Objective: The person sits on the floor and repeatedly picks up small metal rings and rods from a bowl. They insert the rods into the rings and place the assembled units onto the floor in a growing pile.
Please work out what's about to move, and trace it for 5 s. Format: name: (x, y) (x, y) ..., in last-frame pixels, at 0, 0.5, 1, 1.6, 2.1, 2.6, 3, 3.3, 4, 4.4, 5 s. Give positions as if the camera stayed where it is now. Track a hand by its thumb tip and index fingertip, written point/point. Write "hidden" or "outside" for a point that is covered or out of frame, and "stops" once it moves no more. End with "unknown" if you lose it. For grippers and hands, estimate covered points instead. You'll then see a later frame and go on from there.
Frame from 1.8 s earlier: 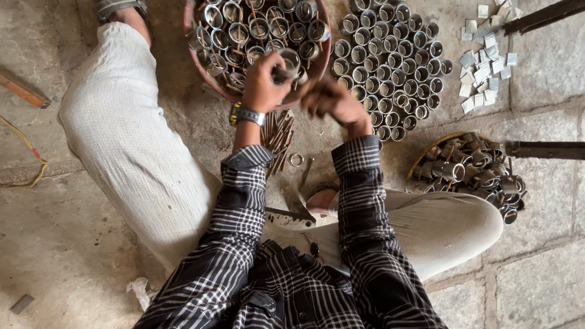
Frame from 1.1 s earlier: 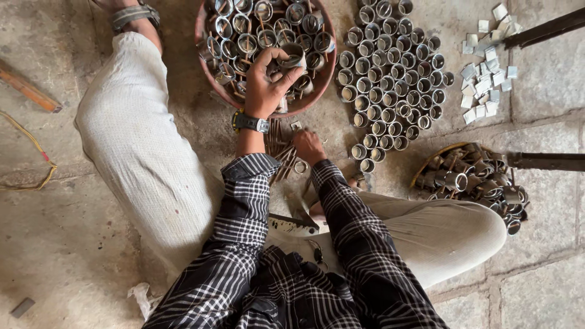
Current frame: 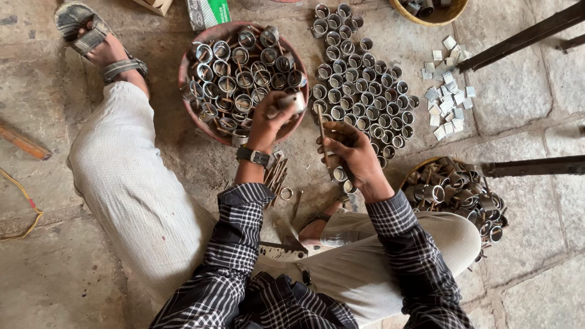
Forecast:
metal ring: (293, 103) (294, 101) (295, 98) (320, 117) (318, 113) (325, 115) (316, 129) (308, 115) (297, 108) stops
metal ring: hidden hidden hidden hidden hidden hidden hidden hidden hidden (336, 146) (314, 141)
thin metal rod: (322, 130) (317, 139) (317, 127) (325, 127) (325, 123) (329, 120) (321, 131) (313, 118) hidden hidden hidden
bunch of small metal plates: hidden hidden hidden hidden hidden hidden hidden (216, 92) (224, 83) (249, 102) hidden
left hand: (292, 108)/(290, 101) (303, 118)/(296, 108) (302, 117)/(297, 107) (321, 137)/(317, 128) (323, 129)/(319, 122) (328, 133)/(323, 128) (285, 106)/(273, 77) (226, 78)/(212, 69) (236, 79)/(222, 69) (263, 92)/(258, 89) (303, 137)/(299, 118)
right hand: (328, 141)/(325, 127) (327, 149)/(320, 133) (329, 149)/(324, 134) (332, 143)/(332, 135) (337, 145)/(336, 134) (340, 137)/(342, 128) (325, 132)/(328, 130) (312, 118)/(322, 118) (340, 137)/(340, 139) (333, 147)/(334, 144) (320, 142)/(320, 140)

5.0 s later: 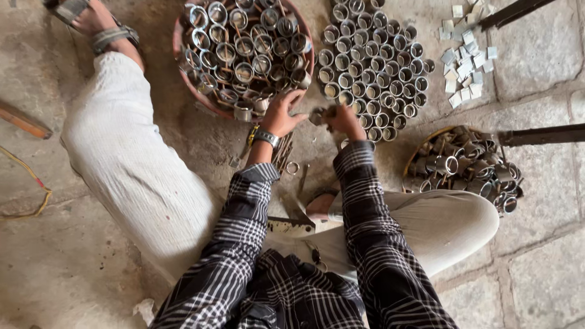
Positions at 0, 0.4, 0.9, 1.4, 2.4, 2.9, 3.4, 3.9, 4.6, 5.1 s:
metal ring: (318, 116) (286, 84) (284, 80) (268, 77) (349, 114) (328, 97) (306, 72) (329, 86) (334, 88) (340, 92)
thin metal rod: hidden hidden hidden (287, 158) (387, 85) (379, 82) (331, 112) (337, 106) (340, 107) (344, 108)
left hand: (306, 113)/(302, 93) (290, 93)/(283, 92) (282, 87)/(279, 74) (279, 85)/(255, 56) (355, 129)/(355, 99) (320, 96)/(322, 92) (312, 89)/(302, 80) (334, 104)/(329, 93) (339, 111)/(338, 99) (343, 114)/(338, 107)
right hand: (324, 118)/(325, 116) (300, 124)/(296, 119) (277, 154)/(272, 150) (302, 156)/(304, 158) (373, 109)/(366, 108) (370, 109)/(361, 106) (346, 142)/(344, 126) (347, 138)/(345, 122) (353, 134)/(348, 126) (355, 135)/(349, 132)

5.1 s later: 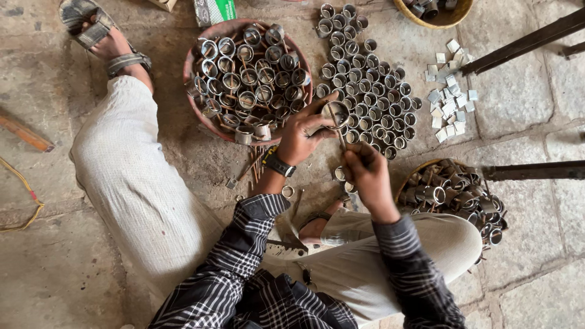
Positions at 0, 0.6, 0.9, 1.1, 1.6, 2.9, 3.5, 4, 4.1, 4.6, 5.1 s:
metal ring: (335, 114) (323, 122) (324, 135) (329, 136) (343, 144) hidden hidden hidden hidden hidden hidden
metal ring: (341, 174) (341, 174) (341, 174) (341, 174) (341, 174) hidden (339, 168) (300, 126) (293, 117) (255, 90) (255, 89)
thin metal rod: (338, 128) (325, 128) (325, 141) (330, 139) hidden hidden hidden hidden hidden hidden hidden
bunch of small metal plates: hidden hidden hidden hidden hidden (183, 90) (237, 91) hidden hidden hidden hidden
left hand: (337, 134)/(332, 127) (303, 104)/(322, 108) (307, 109)/(325, 116) (312, 114)/(331, 120) (330, 125)/(344, 130) (174, 87)/(172, 85) (247, 77)/(249, 77) (304, 133)/(302, 114) (298, 126)/(295, 115) (264, 93)/(255, 96) (243, 85)/(250, 85)
right hand: (348, 152)/(343, 150) (342, 150)/(339, 151) (336, 152)/(332, 161) (340, 149)/(332, 156) (344, 143)/(346, 144) (263, 111)/(265, 109) (333, 170)/(337, 176) (307, 129)/(304, 128) (301, 123)/(296, 118) (289, 167)/(294, 168) (286, 158)/(294, 161)

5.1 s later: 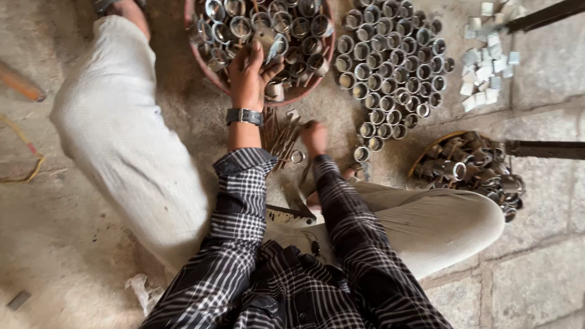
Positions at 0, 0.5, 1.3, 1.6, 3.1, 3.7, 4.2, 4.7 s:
metal ring: (270, 46) (287, 53) (317, 68) (309, 60) (343, 81) (354, 89) (349, 94) (313, 36)
thin metal rod: hidden hidden (327, 110) (331, 103) (354, 104) (358, 97) (352, 97) (317, 38)
left hand: (256, 44)/(264, 43) (293, 69)/(282, 58) (316, 86)/(313, 77) (311, 82)/(307, 71) (342, 104)/(341, 92) (353, 110)/(352, 99) (334, 107)/(345, 102) (272, 50)/(256, 27)
right hand: (298, 124)/(306, 127) (304, 124)/(308, 130) (329, 140)/(328, 136) (344, 125)/(332, 120) (363, 119)/(365, 114) (366, 110)/(369, 106) (364, 102)/(361, 101) (322, 38)/(324, 41)

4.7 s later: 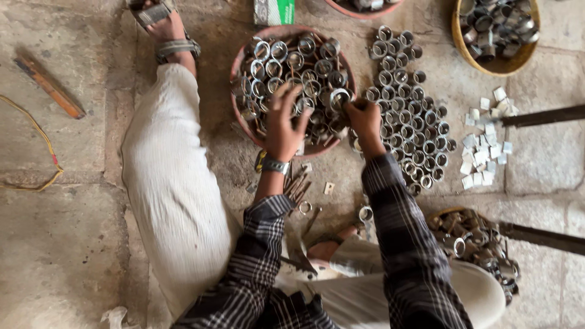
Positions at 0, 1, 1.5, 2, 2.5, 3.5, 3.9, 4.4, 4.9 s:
metal ring: hidden hidden (371, 185) (334, 154) (324, 124) (344, 148) (353, 141) (352, 137) (351, 132)
thin metal rod: hidden hidden hidden hidden hidden (376, 161) (391, 162) (365, 167) (365, 168)
bunch of small metal plates: hidden (290, 97) (318, 122) hidden hidden hidden hidden hidden hidden
left hand: (308, 108)/(299, 88) (300, 89)/(297, 80) (332, 117)/(330, 112) (338, 163)/(337, 148) (331, 136)/(325, 118) (359, 158)/(355, 136) (348, 144)/(346, 134) (352, 154)/(347, 148) (352, 153)/(348, 145)
right hand: (347, 103)/(347, 105) (385, 136)/(386, 139) (360, 185)/(365, 187) (346, 164)/(341, 161) (286, 179)/(299, 184) (378, 164)/(367, 154) (391, 167)/(381, 162) (370, 191)/(366, 175) (372, 191)/(371, 182)

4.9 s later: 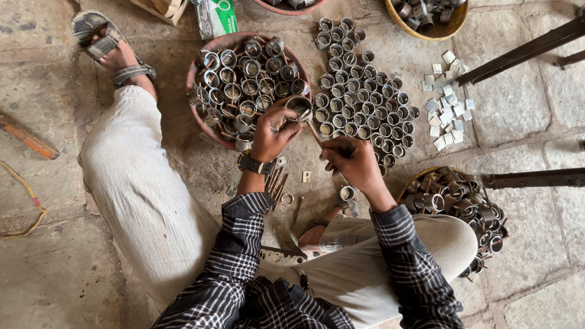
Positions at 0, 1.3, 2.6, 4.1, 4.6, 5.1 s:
metal ring: (298, 108) (325, 122) (288, 113) hidden hidden hidden
metal ring: (347, 193) (347, 193) (347, 193) hidden hidden (293, 124)
thin metal rod: (314, 133) (329, 128) (291, 113) hidden hidden hidden
bunch of small metal plates: hidden hidden (168, 99) (246, 91) (269, 109) hidden
left hand: (303, 126)/(298, 120) (326, 138)/(323, 131) (172, 84)/(164, 79) (256, 81)/(256, 82) (278, 107)/(274, 104) (290, 135)/(287, 124)
right hand: (326, 153)/(324, 145) (337, 140)/(337, 137) (298, 110)/(300, 108) (337, 180)/(345, 176) (332, 168)/(345, 161) (293, 132)/(300, 113)

